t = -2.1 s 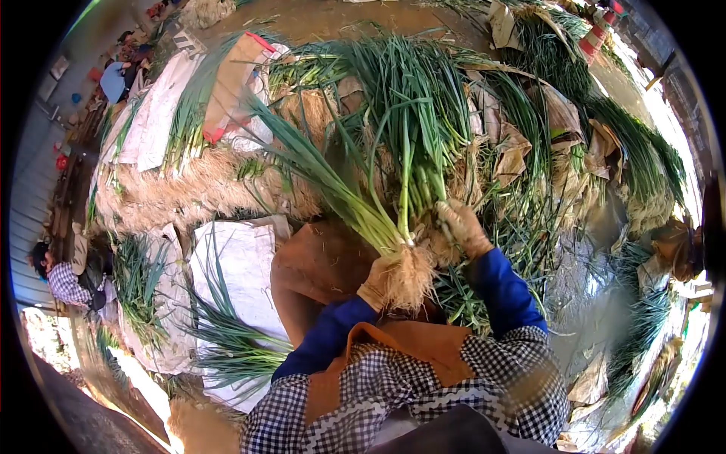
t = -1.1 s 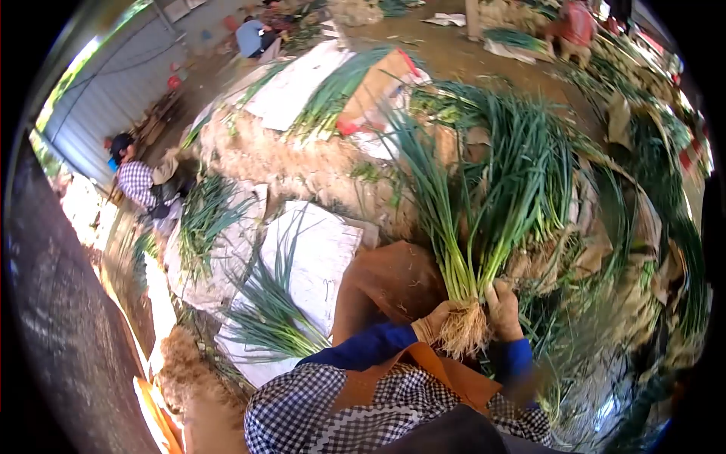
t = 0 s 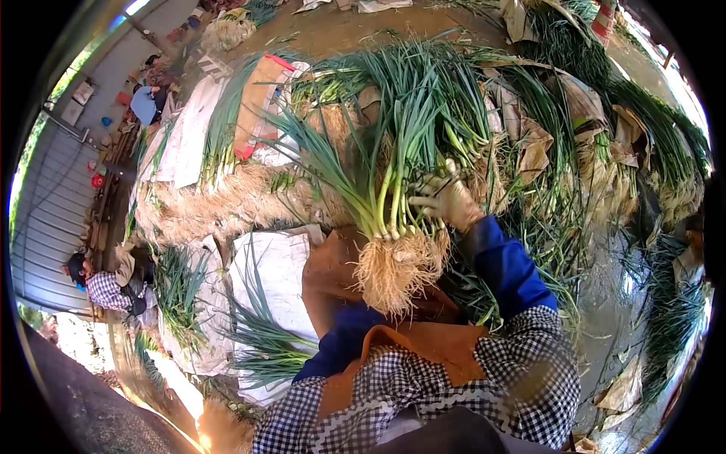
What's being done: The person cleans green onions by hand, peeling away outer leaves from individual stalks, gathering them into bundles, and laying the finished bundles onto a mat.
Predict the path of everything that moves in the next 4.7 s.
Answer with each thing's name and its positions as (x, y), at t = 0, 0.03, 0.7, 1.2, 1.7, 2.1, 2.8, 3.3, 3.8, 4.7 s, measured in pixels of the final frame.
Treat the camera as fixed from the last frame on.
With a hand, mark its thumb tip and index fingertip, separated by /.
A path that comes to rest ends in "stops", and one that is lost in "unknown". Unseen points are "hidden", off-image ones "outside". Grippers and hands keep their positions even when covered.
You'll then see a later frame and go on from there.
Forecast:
bundle of green onions: (383, 204) (385, 206) (390, 219) (389, 211) (385, 218) (396, 219) (306, 156) (194, 139) (153, 288) (207, 363)
left hand: (384, 254)/(401, 245) (385, 255)/(403, 246) (395, 259)/(410, 250) (395, 258)/(408, 248) (396, 259)/(406, 246) (404, 264)/(414, 251) (276, 239)/(303, 202) (91, 251)/(121, 171) (84, 349)/(80, 309) (235, 363)/(235, 354)
right hand: (453, 163)/(425, 175) (448, 169)/(417, 184) (561, 234)/(554, 235) (420, 202)/(419, 208) (468, 240)/(466, 233) (458, 252)/(454, 265) (428, 153)/(429, 133) (285, 186)/(266, 169) (328, 234)/(325, 225) (402, 191)/(403, 189)

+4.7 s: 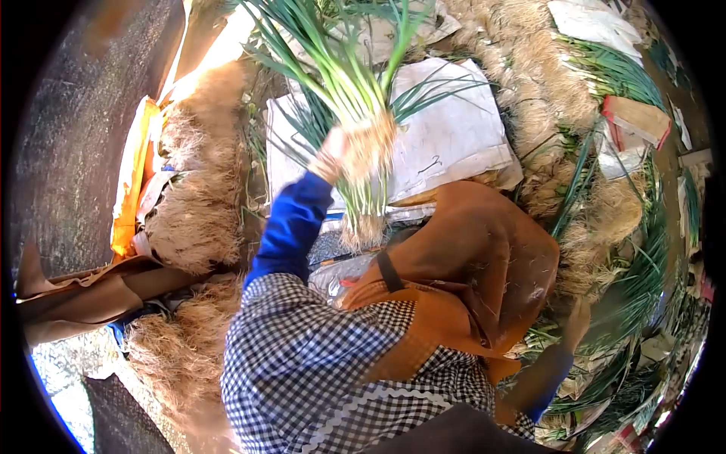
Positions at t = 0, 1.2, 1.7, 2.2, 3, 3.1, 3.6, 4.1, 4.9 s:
bundle of green onions: (352, 85) (359, 161) (358, 161) (358, 161) (358, 161) (358, 161) (359, 144) (359, 156) (363, 149)
left hand: (366, 128)/(377, 122) (341, 193)/(338, 199) (274, 203)/(275, 200) (345, 209)/(344, 202) (339, 217)/(340, 217) (346, 217)/(346, 217) (317, 237)/(320, 234) (320, 232)/(310, 219) (372, 182)/(388, 176)
right hand: (579, 301)/(577, 297) (526, 357)/(526, 356) (522, 354)/(521, 354) (514, 354)/(514, 353) (519, 270)/(515, 256) (429, 215)/(415, 199) (362, 180)/(356, 179) (357, 190)/(352, 188) (389, 223)/(387, 223)

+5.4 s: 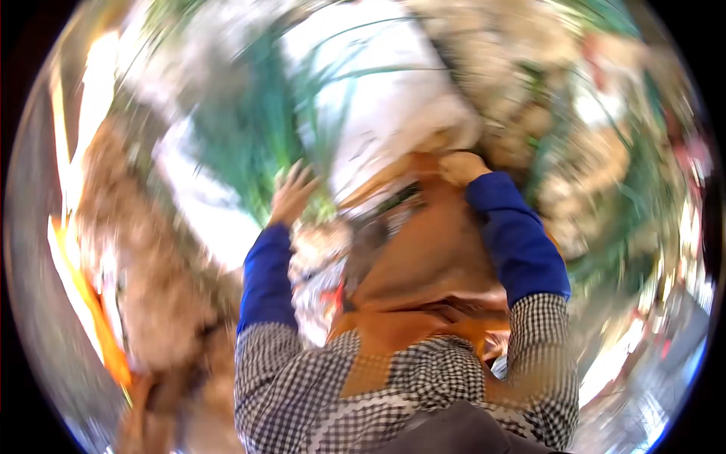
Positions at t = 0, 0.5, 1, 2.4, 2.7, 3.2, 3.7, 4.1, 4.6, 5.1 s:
bundle of green onions: hidden (534, 276) (540, 268) (540, 275) (544, 280) (540, 289) (541, 283) (539, 270) (545, 282) (561, 270)
single green onion stalk: hidden (547, 230) (547, 230) (547, 230) (547, 230) (547, 230) (547, 230) (547, 230) (547, 230) (529, 177)
left hand: (303, 195)/(322, 177) (345, 156)/(349, 147) (534, 324)/(536, 316) (510, 310)/(510, 309) (515, 318)/(515, 322) (507, 328)/(512, 338) (514, 314)/(513, 334) (516, 312)/(516, 311) (523, 325)/(520, 326) (545, 327)/(550, 314)
right hand: (445, 173)/(450, 173) (452, 346)/(451, 345) (522, 302)/(519, 304) (500, 340)/(500, 337) (490, 352)/(488, 347) (538, 305)/(531, 302) (507, 347)/(506, 342) (479, 349)/(474, 347) (530, 326)/(522, 320) (504, 250)/(504, 251)

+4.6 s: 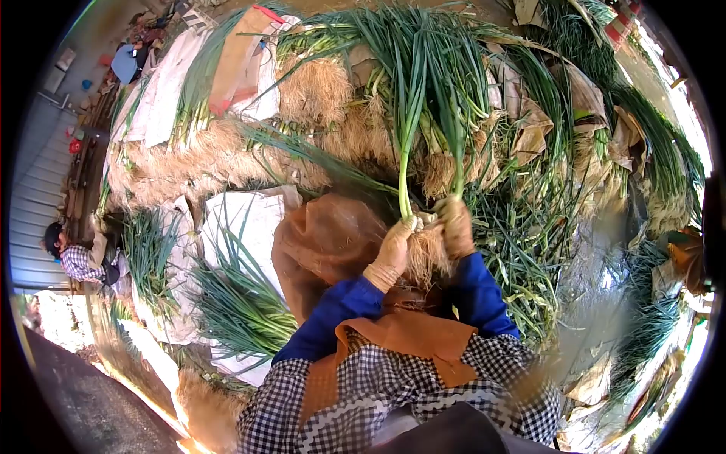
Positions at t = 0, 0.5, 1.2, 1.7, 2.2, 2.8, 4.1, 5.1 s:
bundle of green onions: (408, 165) (359, 154) (390, 196) (386, 186) (380, 191) (380, 191) (387, 190) (359, 165)
single green onion stalk: (335, 167) (325, 159) (420, 175) hidden hidden hidden hidden hidden
left hand: (409, 217)/(423, 216) (359, 207)/(376, 188) (436, 239)/(436, 237) (433, 234)/(428, 231) (424, 227)/(426, 222) (425, 227)/(427, 222) (417, 218)/(431, 218) (397, 194)/(400, 194)
right hand: (456, 195)/(445, 204) (396, 197)/(406, 194) (437, 210)/(428, 216) (412, 191)/(422, 188) (521, 264)/(530, 264) (429, 197)/(443, 202) (460, 227)/(470, 223) (432, 129)/(449, 131)

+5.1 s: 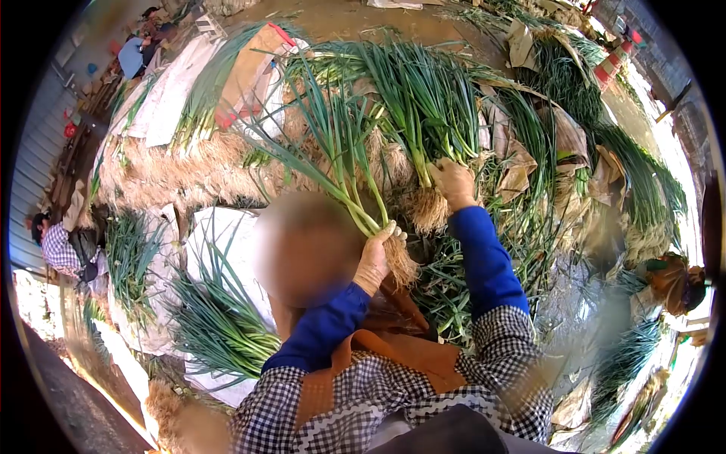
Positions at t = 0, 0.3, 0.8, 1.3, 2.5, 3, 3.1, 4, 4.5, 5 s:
bundle of green onions: (357, 193) (348, 193) (367, 207) (369, 202) (374, 200) (379, 194) (379, 194) (381, 208) stops
left hand: (391, 223)/(394, 224) (382, 224)/(389, 223) (399, 240)/(409, 238) (398, 241)/(406, 240) (401, 242)/(410, 240) (399, 239)/(413, 234) (400, 241)/(416, 232) (403, 248)/(412, 237) (408, 256)/(417, 250) (396, 252)/(410, 240)
right hand: (428, 165)/(442, 168) (423, 152)/(431, 152) (425, 249)/(423, 250) (401, 211)/(397, 210) (402, 224)/(406, 229) (421, 180)/(434, 184) (422, 176)/(436, 173) (459, 230)/(449, 232) (408, 215)/(413, 218) (496, 287)/(499, 290)

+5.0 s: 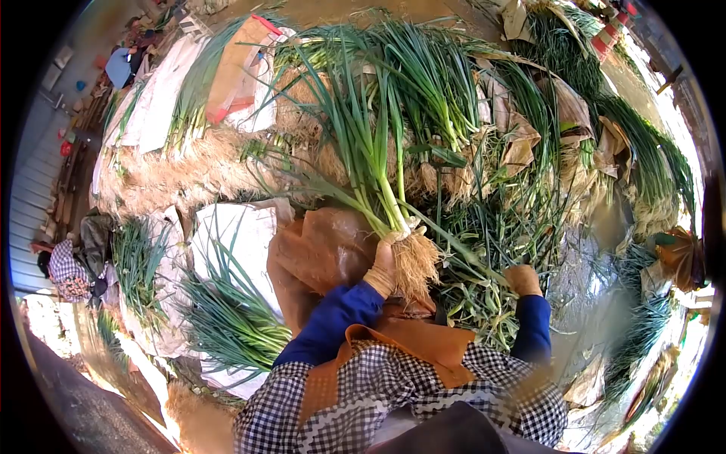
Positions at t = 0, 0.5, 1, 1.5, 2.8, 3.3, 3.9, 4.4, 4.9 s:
bundle of green onions: (382, 193) (372, 188) (367, 164) (342, 164) (369, 184) (373, 189) (374, 195) (375, 191) (373, 187)
left hand: (400, 234)/(414, 221) (395, 232)/(406, 220) (362, 209)/(393, 180) (380, 213)/(389, 196) (404, 237)/(415, 236) (407, 238)/(420, 235) (405, 236)/(416, 234) (405, 237)/(419, 226) (406, 235)/(417, 233)
right hand: (505, 265)/(509, 267) (423, 204)/(428, 217) (501, 233)/(505, 224) (434, 181)/(426, 189) (420, 173)/(416, 179) (430, 186)/(418, 190) (419, 226)/(427, 226) (424, 193)/(412, 199) (411, 180)/(419, 191)

